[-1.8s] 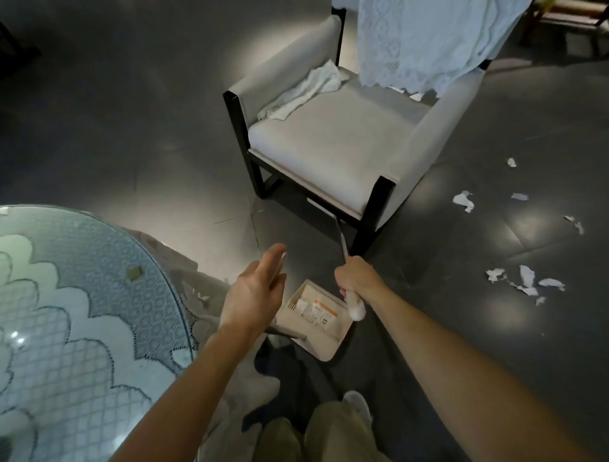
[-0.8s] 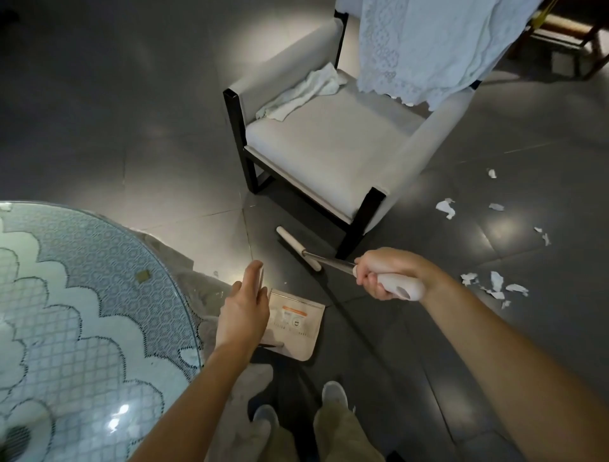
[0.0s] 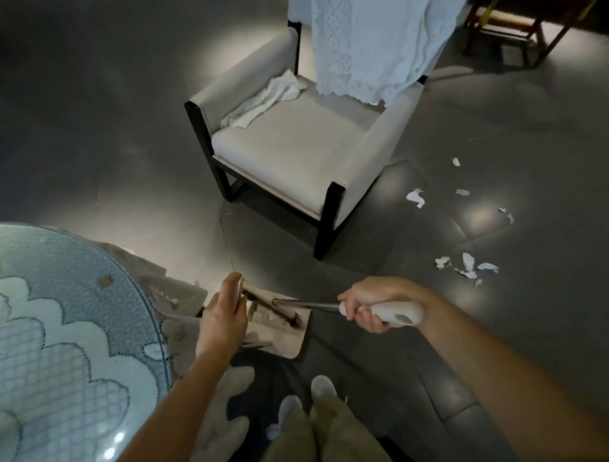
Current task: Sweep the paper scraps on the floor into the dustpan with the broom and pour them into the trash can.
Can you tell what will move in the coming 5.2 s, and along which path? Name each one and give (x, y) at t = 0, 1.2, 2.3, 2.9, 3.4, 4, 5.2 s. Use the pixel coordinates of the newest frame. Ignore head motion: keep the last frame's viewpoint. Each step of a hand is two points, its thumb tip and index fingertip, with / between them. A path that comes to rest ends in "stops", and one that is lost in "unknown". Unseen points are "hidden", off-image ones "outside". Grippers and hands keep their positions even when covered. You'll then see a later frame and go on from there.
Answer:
broom with metal shaft and white grip: (309, 306) (604, 248) (590, 236) (557, 243) (560, 183) outside (567, 82)
beige long-handled dustpan: (274, 325) (504, 237) (509, 209) (506, 215) (510, 183) (517, 136) (518, 102)
left hand: (244, 296)/(240, 275) (486, 204)/(487, 186) (511, 175)/(517, 163) (508, 181)/(516, 170) (501, 145)/(508, 133) (491, 112)/(490, 101) (500, 84)/(504, 74)
right hand: (351, 314)/(339, 306) outside outside (555, 282)/(567, 275) (581, 215)/(570, 207) outside (593, 96)/(579, 93)

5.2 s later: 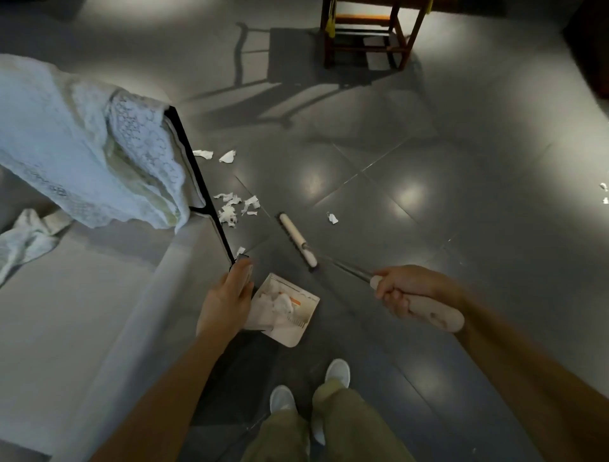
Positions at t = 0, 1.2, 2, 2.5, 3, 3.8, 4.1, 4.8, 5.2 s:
broom with metal shaft and white grip: (343, 266) (346, 136) (271, 74) (250, 78) (286, 50) (277, 91) (307, 63) (239, 23) (202, 11)
beige long-handled dustpan: (282, 311) (334, 169) (301, 114) (282, 83) (299, 83) (314, 93) (323, 90) (281, 49) (251, 33)
pile of white paper scraps: (233, 207) (233, 207) (233, 207) (233, 207) (264, 215) (292, 225) (292, 224) (260, 191) (256, 170)
left hand: (250, 282)/(252, 262) (299, 158)/(291, 140) (278, 121)/(263, 119) (273, 92)/(257, 94) (279, 91)/(265, 93) (312, 108)/(300, 114) (308, 102)/(295, 105) (276, 59)/(262, 57) (248, 45)/(234, 38)
right hand: (376, 298)/(362, 283) (379, 148)/(363, 152) (300, 77)/(297, 82) (272, 67)/(272, 79) (292, 40)/(290, 29) (291, 72)/(292, 84) (304, 41)/(305, 45) (255, 0)/(244, 16) (219, 2)/outside

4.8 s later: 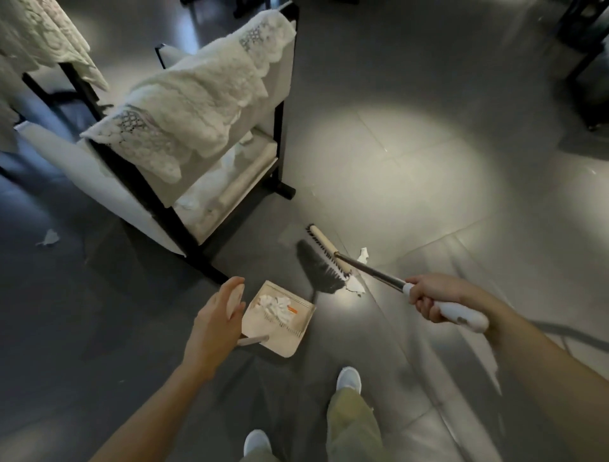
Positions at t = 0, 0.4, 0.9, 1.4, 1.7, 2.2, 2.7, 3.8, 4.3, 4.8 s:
broom with metal shaft and white grip: (369, 271) (423, 230) (397, 291) (242, 344) (37, 368) outside outside outside outside outside
beige long-handled dustpan: (277, 319) (348, 286) (350, 296) (209, 378) (40, 435) outside outside outside outside outside
pile of white paper scraps: (276, 309) (311, 312) (262, 327) (205, 344) (167, 356) (62, 351) (18, 325) hidden outside (10, 287)
left hand: (242, 300)/(244, 278) (321, 276)/(322, 254) (328, 265)/(326, 245) (163, 375)/(146, 353) outside outside outside outside outside outside
right hand: (413, 302)/(395, 284) (453, 256)/(449, 253) (433, 315)/(425, 309) (301, 336)/(294, 333) (99, 339)/(102, 335) outside outside outside outside outside

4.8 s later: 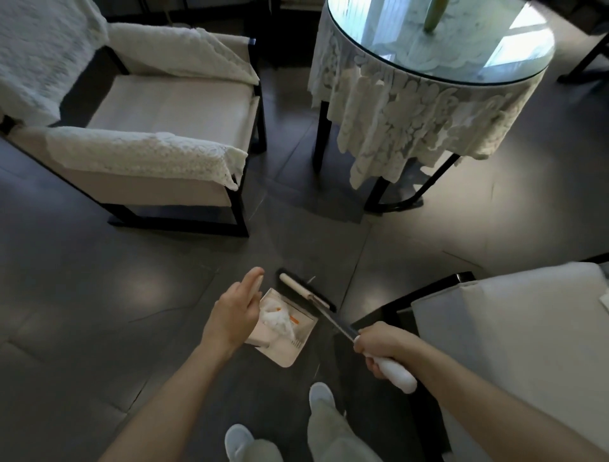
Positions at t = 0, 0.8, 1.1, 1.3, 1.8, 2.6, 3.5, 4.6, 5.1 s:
broom with metal shaft and white grip: (331, 317) (328, 299) (327, 309) (330, 303) (325, 310) (339, 262) (303, 269) outside outside
beige long-handled dustpan: (283, 329) (284, 321) (284, 322) (281, 326) (279, 328) (278, 309) (245, 318) outside outside
pile of white paper scraps: (280, 322) (280, 318) (279, 319) (279, 320) (279, 322) (278, 313) (246, 318) outside outside
left hand: (257, 292)/(260, 267) (258, 286)/(261, 264) (257, 285)/(260, 263) (258, 288)/(261, 263) (259, 289)/(262, 265) (257, 287)/(260, 263) (214, 296)/(212, 273) outside outside
right hand: (356, 344)/(356, 345) (341, 334)/(343, 327) (347, 349)/(347, 333) (355, 347)/(355, 326) (349, 357)/(349, 335) (357, 291)/(355, 282) (325, 291)/(326, 290) outside outside

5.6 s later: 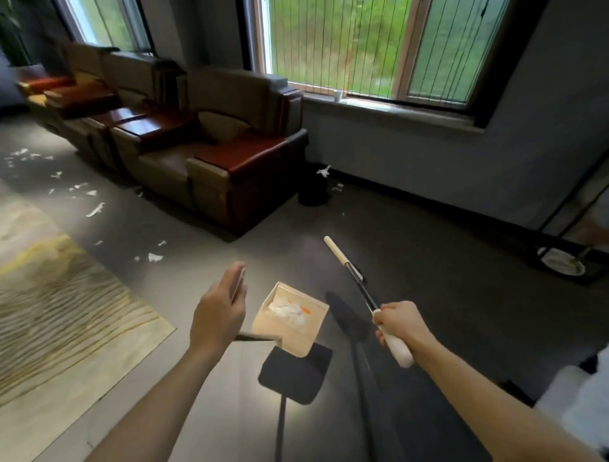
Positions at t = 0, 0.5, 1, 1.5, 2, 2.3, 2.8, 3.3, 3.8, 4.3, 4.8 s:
broom with metal shaft and white grip: (362, 288) (341, 169) (343, 130) (357, 124) (362, 116) (361, 116) (356, 112) (353, 121) (353, 121) (357, 126) (359, 104)
beige long-handled dustpan: (289, 320) (298, 159) (309, 103) (318, 82) (317, 106) (315, 102) (317, 104) (322, 102) stops
pile of white paper scraps: (287, 311) (297, 155) (308, 101) (323, 99) (314, 173) stops
left hand: (247, 287)/(244, 266) (276, 142)/(277, 128) (300, 89)/(304, 80) (322, 93)/(333, 95) (325, 129)/(324, 125) (326, 130)/(330, 124) (330, 137)/(334, 130) (328, 136)/(335, 127) (326, 145)/(332, 139) (335, 119)/(335, 113) (320, 56)/(313, 40)
right hand: (379, 325)/(376, 322) (348, 183)/(349, 180) (347, 139)/(351, 139) (363, 130)/(367, 133) (365, 123)/(366, 123) (363, 124)/(368, 126) (359, 120)/(360, 120) (355, 129)/(356, 128) (356, 128)/(359, 129) (358, 131)/(362, 133) (360, 112)/(362, 111)

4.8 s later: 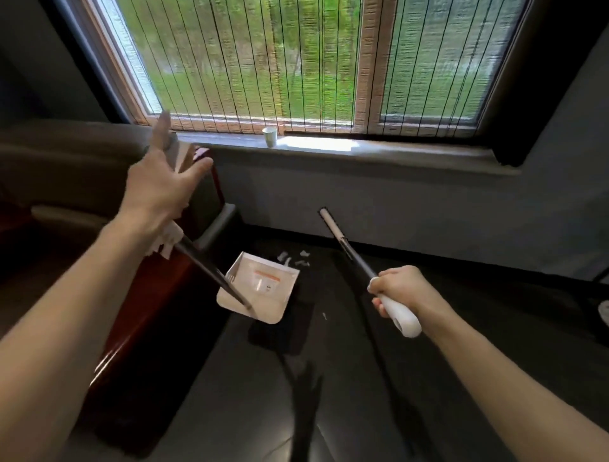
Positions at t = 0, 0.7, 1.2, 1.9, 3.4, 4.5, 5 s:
broom with metal shaft and white grip: (356, 258) outside outside hidden outside outside outside
beige long-handled dustpan: (257, 288) outside outside hidden outside outside outside
left hand: (208, 158)/(167, 108) outside outside unknown
right hand: (368, 289)/(370, 279) outside outside outside outside outside outside

